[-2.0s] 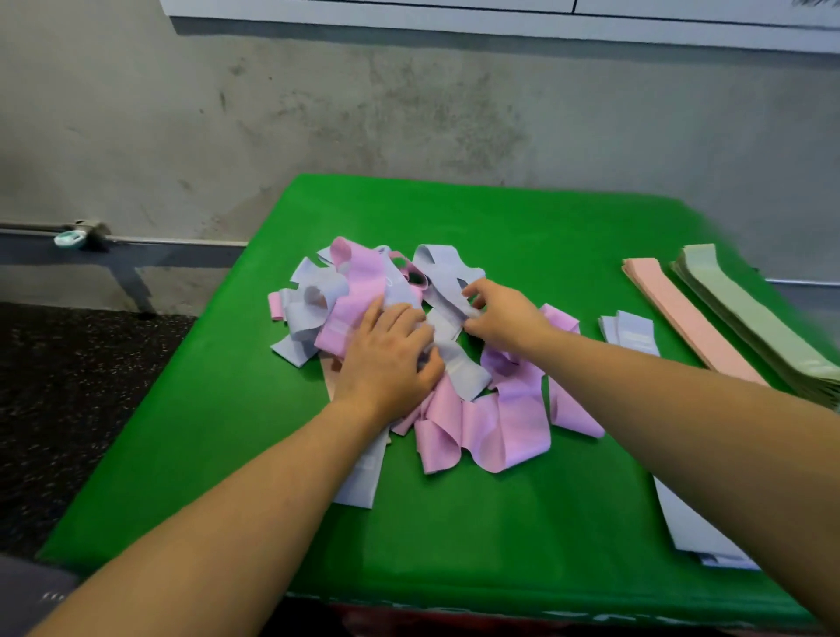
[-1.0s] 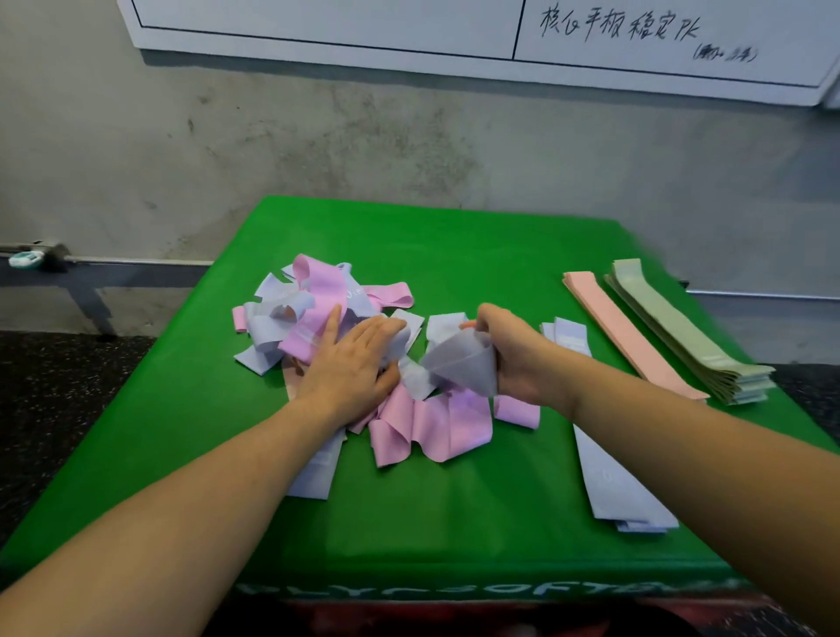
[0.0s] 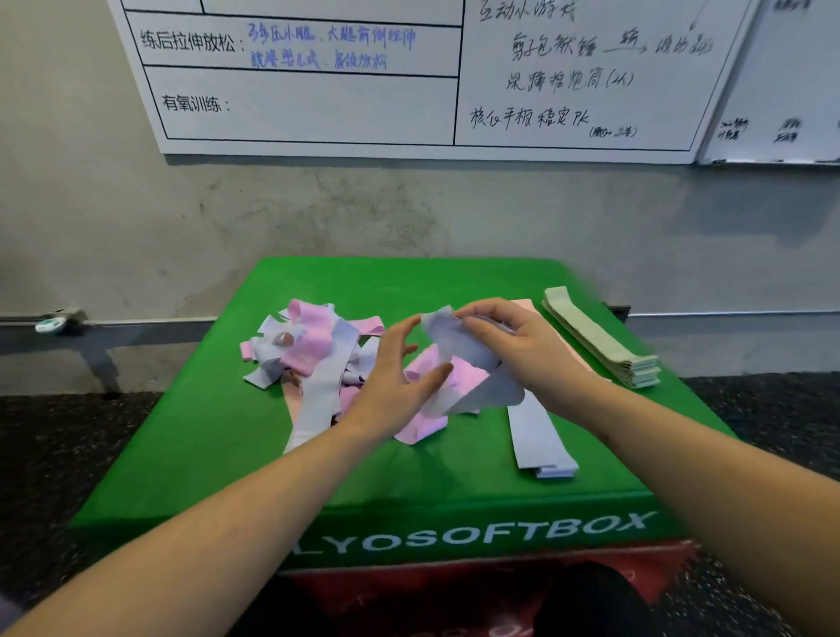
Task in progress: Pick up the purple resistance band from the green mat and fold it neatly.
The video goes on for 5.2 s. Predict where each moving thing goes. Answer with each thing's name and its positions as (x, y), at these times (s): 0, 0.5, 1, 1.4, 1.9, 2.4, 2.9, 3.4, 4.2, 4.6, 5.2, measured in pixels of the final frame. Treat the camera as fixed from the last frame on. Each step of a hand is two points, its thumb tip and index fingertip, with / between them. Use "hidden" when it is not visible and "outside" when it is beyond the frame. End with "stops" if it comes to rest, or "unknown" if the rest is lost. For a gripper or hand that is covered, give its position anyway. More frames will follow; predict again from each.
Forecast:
lavender resistance band: (470, 357) (548, 428) (553, 505) (529, 550) (489, 536) (530, 542) (530, 485) (532, 421) (525, 370) (523, 387) (520, 395)
left hand: (449, 364)/(422, 317) (474, 391)/(464, 388) (512, 447)/(500, 375) (526, 446)/(520, 456) (472, 391)/(495, 420) (524, 435)/(538, 412) (519, 407)/(545, 391) (504, 347)/(519, 341) (492, 320)/(493, 309) (506, 340)/(505, 324) (517, 339)/(493, 321)
right hand: (464, 321)/(457, 320) (529, 361)/(522, 351) (552, 447)/(568, 463) (542, 476)/(539, 439) (534, 435)/(557, 441) (533, 401)/(556, 411) (556, 405)/(555, 420) (565, 441)/(558, 459) (567, 432)/(564, 421) (542, 446)/(540, 443) (518, 422)/(541, 400)

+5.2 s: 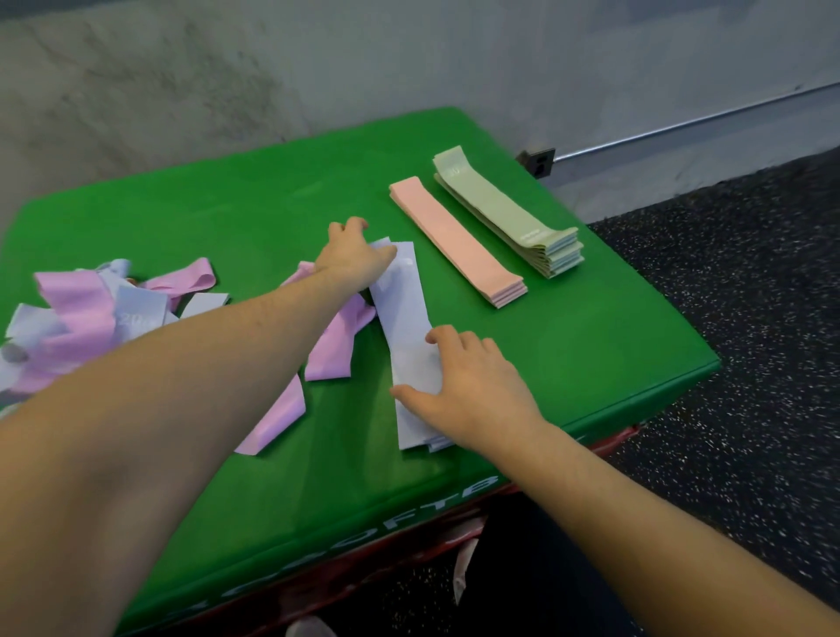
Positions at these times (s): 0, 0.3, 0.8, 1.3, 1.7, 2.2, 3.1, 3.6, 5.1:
lavender resistance band: hidden hidden hidden hidden hidden hidden (156, 343) (162, 353) (199, 371)
left hand: (395, 246)/(362, 224) (423, 259)/(380, 222) (410, 262)/(387, 238) (376, 248)/(361, 225) (214, 381)/(223, 369) (72, 459)/(90, 437) (148, 394)/(121, 347) (161, 395)/(133, 343) (114, 348)/(147, 322)
right hand: (394, 384)/(429, 335) (388, 412)/(423, 345) (412, 407)/(435, 365) (405, 378)/(432, 321) (316, 432)/(318, 380) (192, 418)/(186, 403) (186, 334)/(172, 335) (193, 343)/(174, 336) (187, 268)/(168, 289)

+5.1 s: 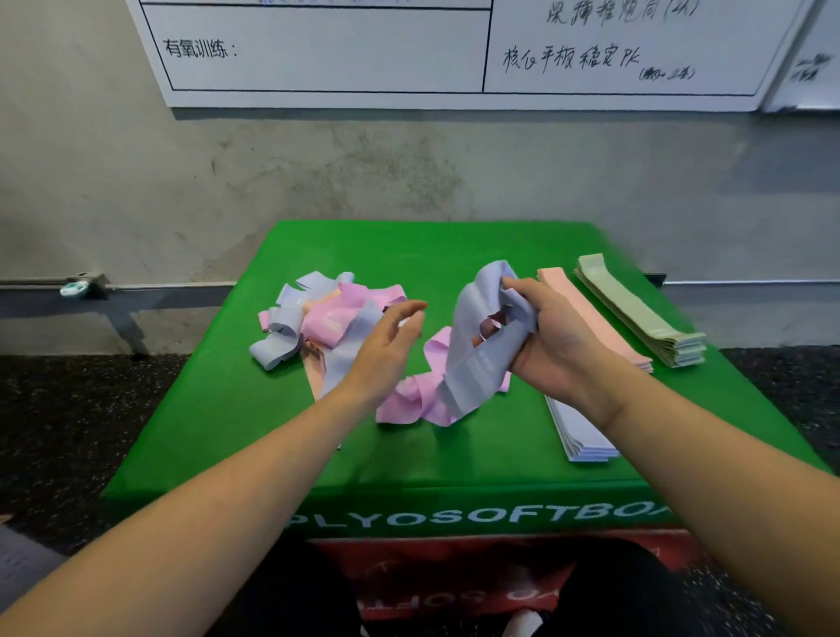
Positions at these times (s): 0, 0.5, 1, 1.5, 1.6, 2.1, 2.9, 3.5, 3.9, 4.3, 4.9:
lavender resistance band: (479, 341) (528, 405) (555, 427) (547, 452) (542, 450) (572, 485) (569, 452) (567, 436) (569, 383) (559, 357) (556, 347)
left hand: (423, 318)/(430, 310) (523, 370)/(521, 325) (543, 379)/(559, 387) (516, 353)/(548, 343) (531, 357)/(568, 353) (546, 377)/(596, 366) (559, 370)/(585, 389) (570, 358)/(590, 355) (557, 300)/(576, 295) (538, 280)/(551, 278) (531, 279)/(532, 273)
right hand: (496, 284)/(485, 292) (547, 337)/(542, 341) (586, 392)/(576, 376) (590, 464)/(596, 459) (589, 456)/(603, 451) (596, 397)/(595, 404) (592, 367)/(608, 378) (592, 357)/(605, 368) (589, 395)/(584, 399) (595, 409)/(594, 408) (617, 412)/(608, 408)

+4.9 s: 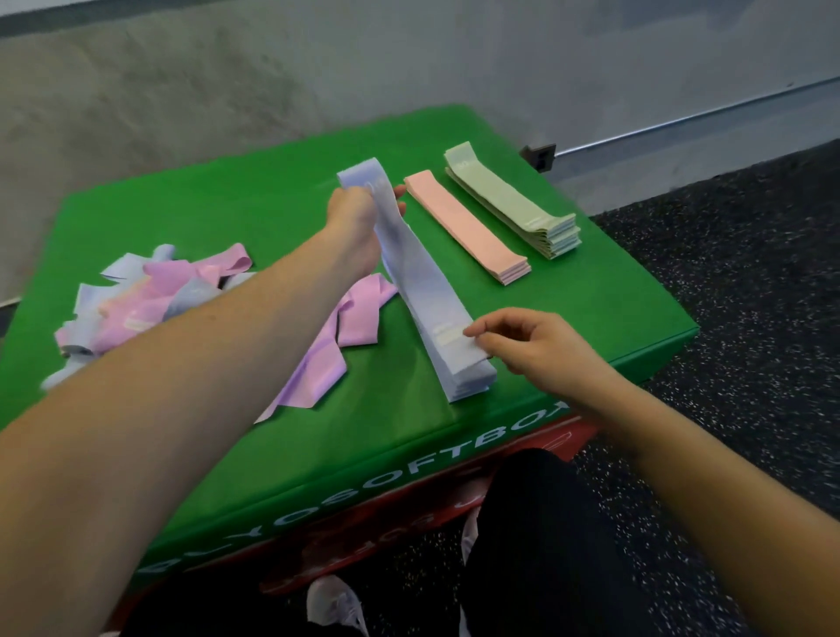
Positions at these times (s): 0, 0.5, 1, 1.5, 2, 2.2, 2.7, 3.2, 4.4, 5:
lavender resistance band: (417, 276) (431, 293) (431, 307) (434, 310) (397, 281) stops
lavender resistance band: (190, 297) (190, 297) (190, 297) (190, 297) (190, 297) (190, 297) (190, 297) (184, 402) (222, 347) (271, 394)
left hand: (370, 201)/(374, 192) (396, 222)/(395, 215) (383, 242)/(390, 220) (422, 243)/(398, 221) (334, 279)/(338, 272) (257, 327)/(262, 316) (180, 351)/(173, 320) (168, 349)/(173, 329) (202, 339)/(193, 303) (252, 388)/(228, 408)
right hand: (480, 340)/(469, 340) (476, 364)/(473, 364) (472, 385)/(466, 370) (469, 391)/(464, 373) (432, 345)/(428, 343) (384, 349)/(377, 345) (241, 330)/(227, 328) (209, 332)/(197, 314) (232, 319)/(200, 312) (324, 351)/(333, 328)

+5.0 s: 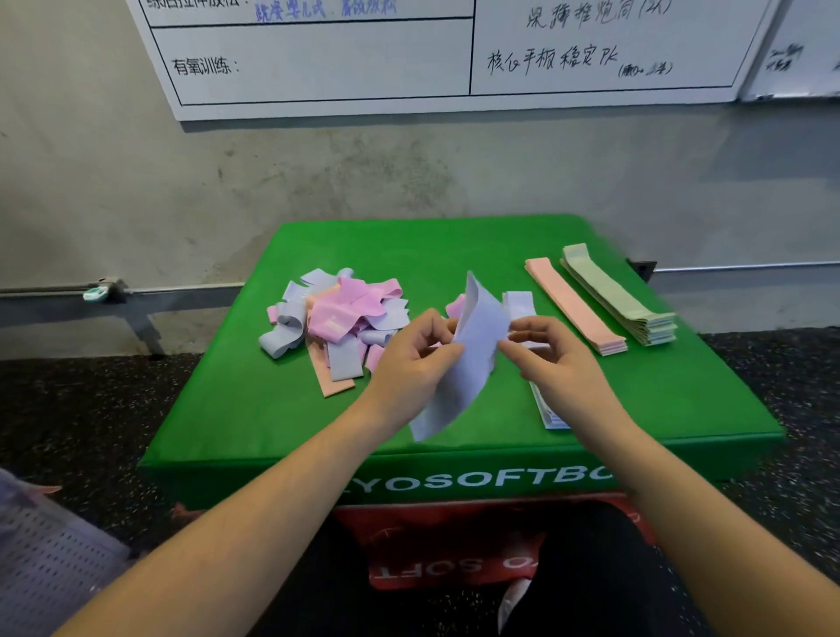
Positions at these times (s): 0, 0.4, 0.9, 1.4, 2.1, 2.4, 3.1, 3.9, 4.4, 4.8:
lavender resistance band: (466, 357) (485, 404) (530, 420) (531, 403) (526, 365) (528, 359) (544, 332) (538, 356) (538, 364) (533, 365)
left hand: (458, 350)/(445, 356) (479, 393)/(461, 399) (504, 367)/(508, 374) (508, 327)/(522, 327) (492, 270)/(500, 272) (488, 260)/(498, 274) (518, 275)/(519, 264) (516, 293)/(520, 287) (543, 302)/(530, 287) (532, 306)/(525, 291)
right hand: (499, 343)/(506, 331) (522, 350)/(529, 346) (532, 367)/(526, 340) (547, 386)/(544, 407) (567, 416)/(575, 442) (581, 427)/(583, 400) (601, 394)/(586, 379) (573, 420)/(566, 412) stops

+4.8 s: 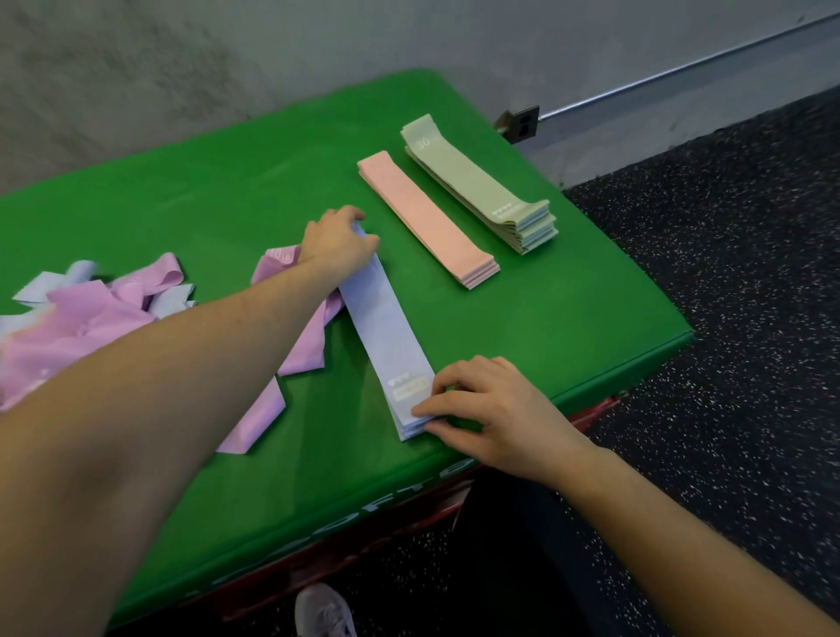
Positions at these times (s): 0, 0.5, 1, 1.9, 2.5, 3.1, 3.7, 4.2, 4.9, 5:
lavender resistance band: (385, 328) (386, 325) (340, 287) stops
lavender resistance band: outside outside outside outside (7, 404) (57, 384) (135, 384) (165, 432) (236, 577) (228, 585)
left hand: (371, 236)/(360, 214) (383, 232)/(364, 204) (266, 286)/(275, 273) (25, 444)/(24, 406) outside (52, 447)/outside (57, 453)/(65, 425) (72, 512)/(94, 475) (147, 544)/(135, 553) (120, 572)/(101, 599)
right hand: (427, 423)/(417, 406) (425, 427)/(417, 403) (377, 430)/(375, 398) (47, 416)/(24, 402) outside (22, 394)/(38, 385) (92, 348)/(67, 343) (189, 363)/(164, 378) (83, 569)/(49, 585) (152, 535)/(97, 536)

